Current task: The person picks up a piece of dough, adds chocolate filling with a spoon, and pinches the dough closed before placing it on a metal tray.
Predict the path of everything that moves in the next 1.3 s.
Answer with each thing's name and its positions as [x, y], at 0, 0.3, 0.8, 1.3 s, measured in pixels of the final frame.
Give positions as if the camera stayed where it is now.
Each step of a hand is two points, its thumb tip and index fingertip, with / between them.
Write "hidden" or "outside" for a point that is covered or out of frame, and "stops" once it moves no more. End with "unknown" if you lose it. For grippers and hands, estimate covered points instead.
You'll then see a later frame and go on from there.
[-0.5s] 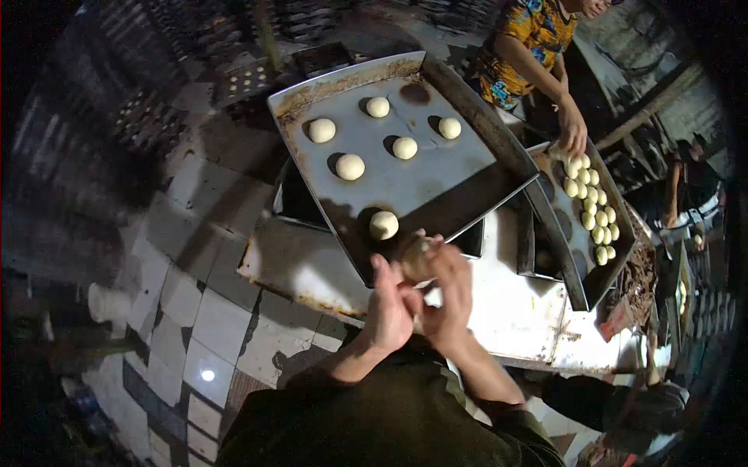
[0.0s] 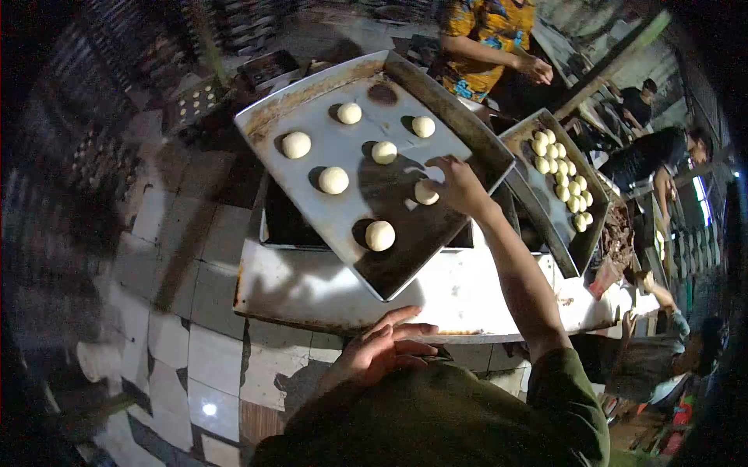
small pale dough piece: [580, 223] [580, 223] [596, 220] hidden
left hand: [386, 321]/[418, 305] [425, 330]/[457, 311] [557, 313]/[555, 300] [583, 353]/[584, 339]
right hand: [422, 185]/[424, 161] [494, 167]/[499, 160] [584, 224]/[585, 222] [607, 339]/[605, 337]

